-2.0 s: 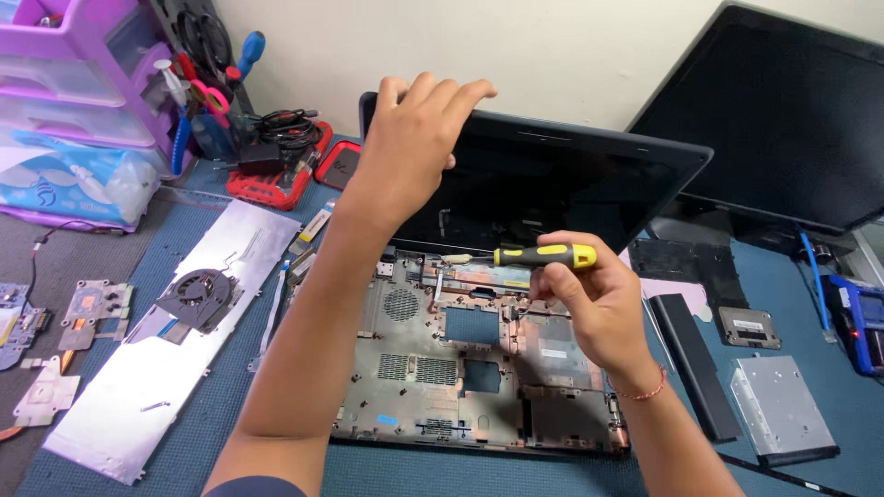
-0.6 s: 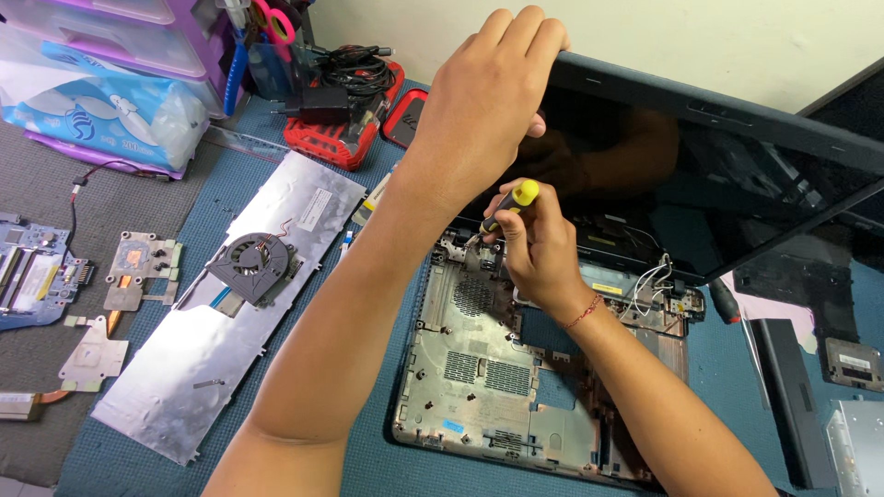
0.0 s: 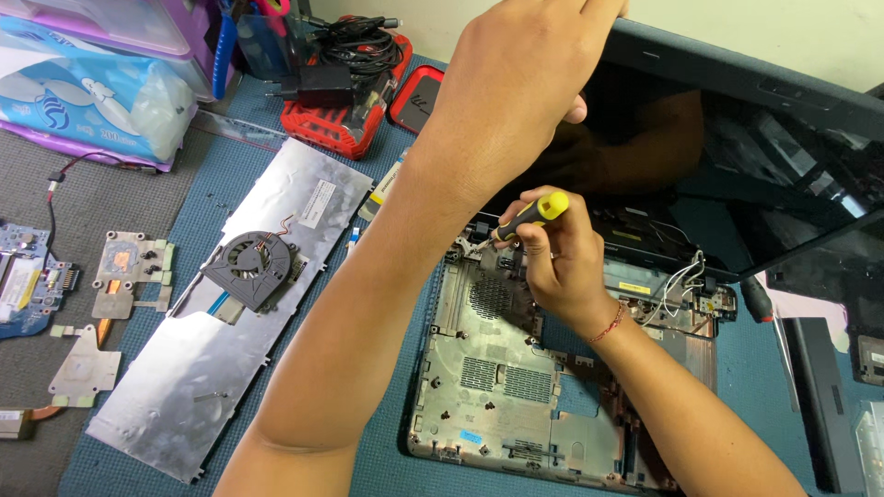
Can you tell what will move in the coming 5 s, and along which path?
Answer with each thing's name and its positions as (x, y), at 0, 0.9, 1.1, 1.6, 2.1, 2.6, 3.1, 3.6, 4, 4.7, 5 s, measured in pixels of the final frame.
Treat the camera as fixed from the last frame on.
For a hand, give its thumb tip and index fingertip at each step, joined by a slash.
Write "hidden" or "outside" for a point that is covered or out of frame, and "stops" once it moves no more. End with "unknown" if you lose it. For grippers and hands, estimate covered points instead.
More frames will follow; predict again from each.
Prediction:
yellow and black screwdriver: (528, 217) (486, 214) (497, 219) hidden hidden hidden hidden hidden hidden (492, 220) hidden
left hand: (544, 95)/(598, 31) (528, 85)/(592, 32) (547, 97)/(592, 32) (553, 107)/(594, 37) (555, 100)/(595, 35) stops
right hand: (528, 223)/(528, 200) (466, 243)/(486, 204) (466, 240)/(496, 212) (483, 204)/(514, 217) (476, 220)/(521, 221) (483, 214)/(539, 242) (489, 221)/(531, 228) (483, 208)/(533, 232) (483, 213)/(536, 228) (486, 230)/(530, 238) (496, 209)/(515, 215)

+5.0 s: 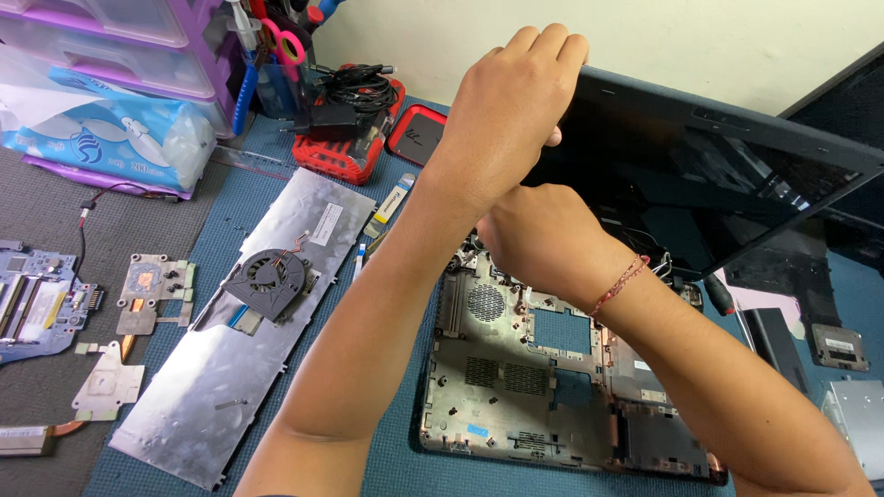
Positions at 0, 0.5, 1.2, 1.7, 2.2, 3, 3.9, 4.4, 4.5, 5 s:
yellow and black screwdriver: hidden hidden hidden hidden hidden hidden (488, 227) (496, 247) (495, 249) (500, 230)
left hand: (535, 126)/(564, 76) (537, 125)/(565, 77) (537, 126)/(565, 79) (538, 128)/(565, 80) (536, 128)/(565, 80) (532, 129)/(565, 82) (531, 125)/(565, 80) (532, 120)/(565, 76) (533, 117)/(566, 74) (536, 77)/(562, 72)
right hand: (491, 219)/(507, 224) (484, 239)/(504, 221) (483, 229)/(526, 234) (491, 230)/(510, 233) (483, 227)/(511, 239) (483, 227)/(516, 244) (475, 236)/(512, 236) (481, 254)/(533, 256) (473, 251)/(543, 274) (479, 240)/(525, 242)

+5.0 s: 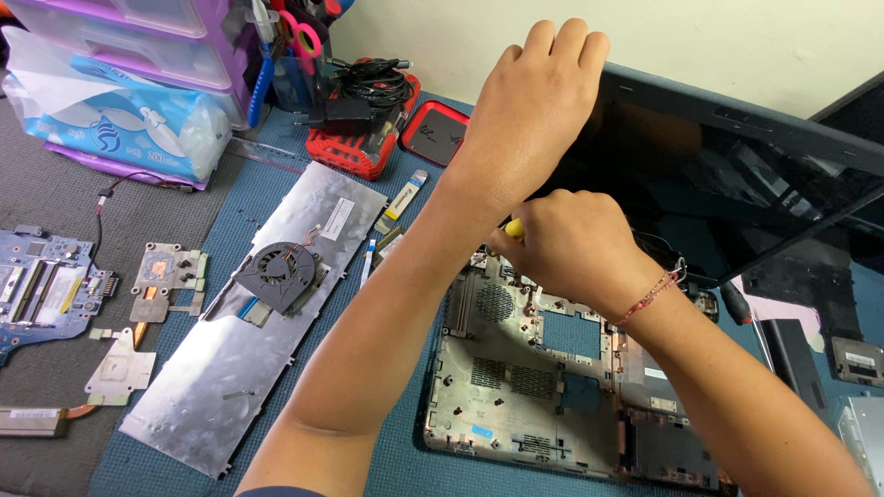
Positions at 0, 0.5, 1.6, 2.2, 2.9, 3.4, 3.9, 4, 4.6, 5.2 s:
yellow and black screwdriver: (512, 229) (517, 229) (674, 211) (670, 237) (655, 237) (656, 236) (665, 238) (668, 238) (661, 239) (649, 242)
left hand: (555, 73)/(582, 68) (540, 86)/(581, 56) (612, 177)/(614, 157) (588, 174)/(602, 168) (604, 173)/(612, 175) (601, 159)/(598, 157) (583, 174)/(585, 168) (582, 164)/(582, 163) (597, 173)/(601, 154) (595, 169)/(600, 164)
right hand: (491, 238)/(537, 242) (497, 234)/(552, 263) (682, 244)/(682, 198) (681, 267)/(678, 224) (668, 267)/(654, 229) (674, 263)/(658, 233) (686, 269)/(667, 231) (689, 270)/(670, 231) (685, 272)/(665, 232) (666, 272)/(654, 235)

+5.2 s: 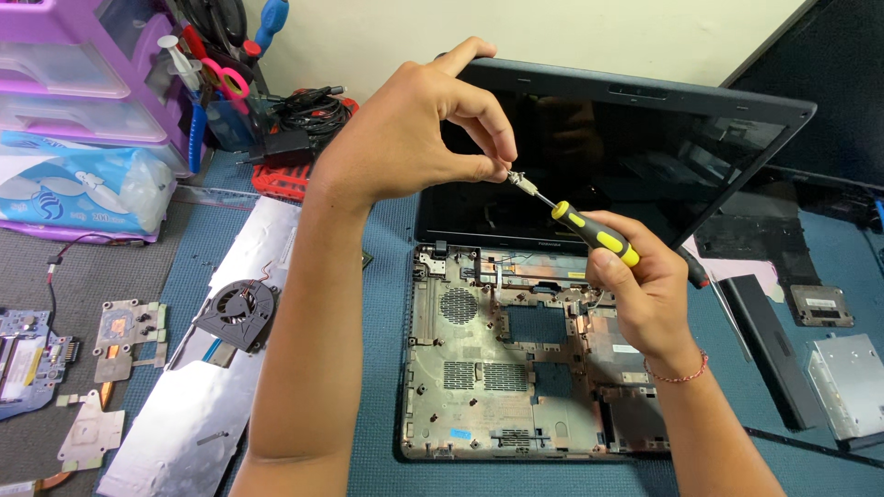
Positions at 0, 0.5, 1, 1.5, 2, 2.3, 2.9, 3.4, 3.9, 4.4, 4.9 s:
yellow and black screwdriver: (581, 226) (594, 209) (497, 211) (471, 220) (464, 219) (465, 227) (459, 235) (454, 243) (452, 241) (451, 239) hidden
left hand: (505, 168)/(504, 164) (492, 195)/(533, 128) (469, 118)/(510, 46) (474, 85)/(494, 74) (478, 85)/(496, 71) (471, 84)/(496, 72) (464, 87)/(494, 74) (459, 91)/(495, 74) (464, 86)/(492, 75) (459, 88)/(492, 74) (471, 83)/(494, 75)
right hand: (599, 252)/(586, 219) (614, 242)/(599, 209) (498, 218)/(495, 207) (466, 228)/(467, 215) (457, 232)/(461, 213) (439, 240)/(469, 216) (451, 223)/(476, 225) (447, 217)/(503, 240) (452, 204)/(469, 222) (447, 203)/(476, 218) (449, 211)/(474, 236)

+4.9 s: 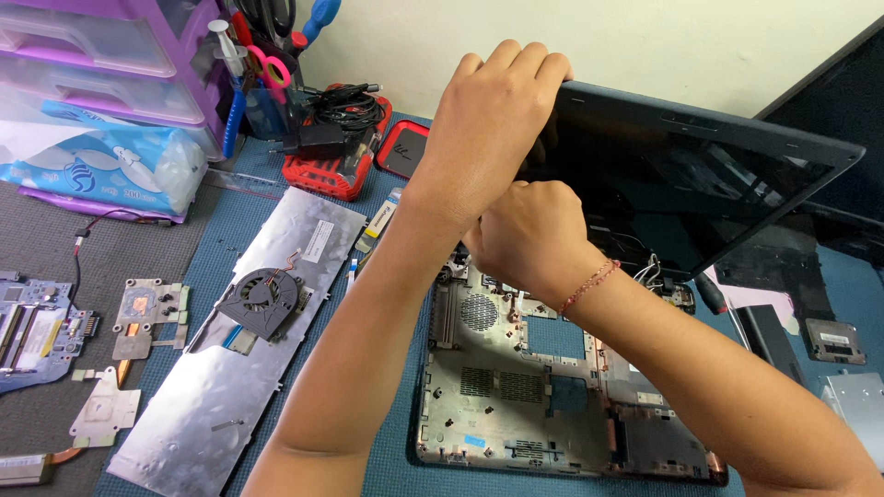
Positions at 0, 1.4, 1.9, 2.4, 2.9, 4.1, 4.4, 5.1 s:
yellow and black screwdriver: hidden (485, 235) (485, 240) (485, 244) (485, 248) (484, 248) (485, 247) (507, 243)
left hand: (524, 91)/(550, 85) (518, 96)/(550, 86) (514, 97)/(551, 87) (515, 96)/(550, 86) (519, 91)/(549, 85) (519, 94)/(549, 84) (519, 94)/(548, 86) (515, 119)/(569, 71)
right hand: (483, 215)/(506, 242) (473, 241)/(512, 237) (469, 238)/(512, 243) (486, 221)/(501, 241) (486, 227)/(516, 227) (483, 229)/(516, 231) (485, 234)/(515, 226) (496, 228)/(541, 239)

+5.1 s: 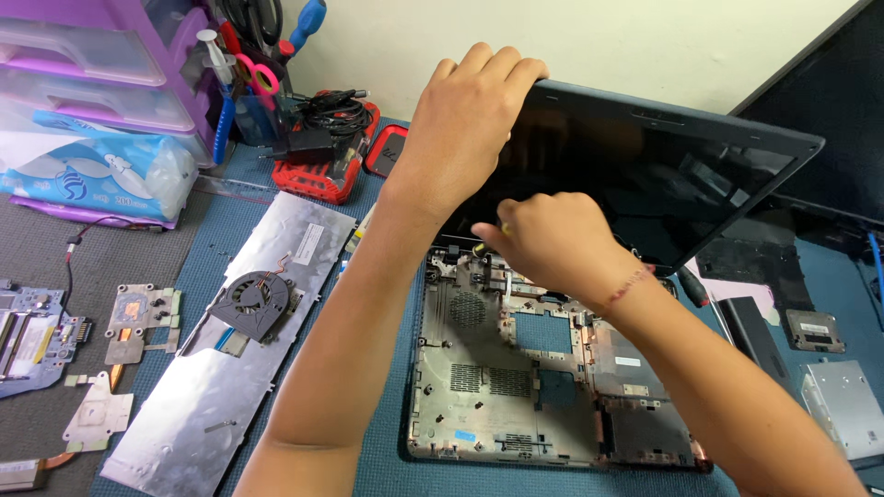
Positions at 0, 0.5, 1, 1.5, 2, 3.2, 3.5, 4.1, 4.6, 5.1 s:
yellow and black screwdriver: (490, 240) (625, 198) (637, 203) (626, 206) (644, 201) (644, 203) (643, 203) (647, 204) stops
left hand: (494, 119)/(543, 72) (542, 180)/(560, 158) (572, 171)/(580, 161) (571, 175)/(557, 172) (555, 142)/(557, 142) (559, 158)/(560, 149) (562, 160)/(560, 153) (565, 161)/(559, 154) (561, 166)/(560, 162) (558, 166)/(553, 159)
right hand: (479, 226)/(524, 236) (666, 203)/(653, 206) (674, 209)/(661, 209) (663, 213)/(648, 215) (688, 213)/(663, 214) (684, 214)/(665, 216) (683, 213)/(665, 216) (690, 214)/(669, 219) stops

